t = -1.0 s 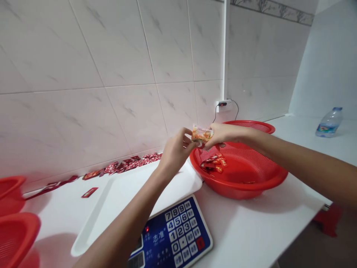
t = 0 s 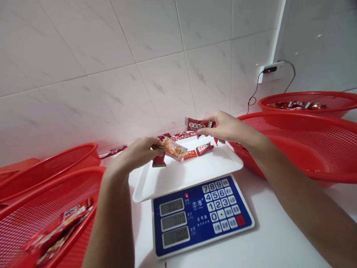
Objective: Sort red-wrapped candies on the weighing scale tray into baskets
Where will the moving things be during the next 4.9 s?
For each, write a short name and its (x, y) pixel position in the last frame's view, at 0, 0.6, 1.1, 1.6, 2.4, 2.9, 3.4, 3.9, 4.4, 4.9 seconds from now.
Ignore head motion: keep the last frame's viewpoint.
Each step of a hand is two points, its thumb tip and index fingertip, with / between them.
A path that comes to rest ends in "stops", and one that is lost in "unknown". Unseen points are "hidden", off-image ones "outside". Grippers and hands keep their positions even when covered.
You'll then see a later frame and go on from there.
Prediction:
pale orange snack packet: (174, 149) (176, 158) (176, 158) (176, 158) (176, 158) (176, 158) (176, 158) (176, 158) (176, 158) hidden
red candy with gold ends: (159, 158) (161, 134) (174, 143) (187, 166) stops
long dark red candy with white circles: (199, 125) (200, 117) (198, 116) (192, 134) (191, 142) (201, 160) stops
red and black candy: hidden hidden hidden hidden hidden (197, 130) (188, 126) (182, 132) (166, 167) (172, 177)
orange-red candy packet: hidden hidden hidden hidden hidden (216, 136) (209, 142) (208, 145) (203, 138) (199, 136)
left hand: (162, 152)/(158, 156) (160, 124)/(164, 120) (177, 135)/(178, 136) (182, 127)/(181, 133) (185, 138)/(185, 141) (189, 148)/(190, 152) (187, 129)/(185, 127) (186, 136)/(184, 138) (166, 158)/(164, 163) unknown
right hand: (197, 133)/(194, 133) (198, 126)/(197, 127) (196, 126)/(194, 126) (192, 143)/(192, 144) (193, 147)/(191, 146) (198, 125)/(193, 128) (184, 118)/(191, 128) (186, 135)/(190, 142) (190, 122)/(181, 121) (186, 119)/(175, 114)

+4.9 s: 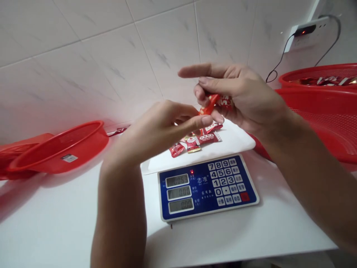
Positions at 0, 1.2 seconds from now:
orange-red candy packet: (211, 105) (202, 105)
right hand: (196, 82)/(182, 74) (187, 87)/(179, 84)

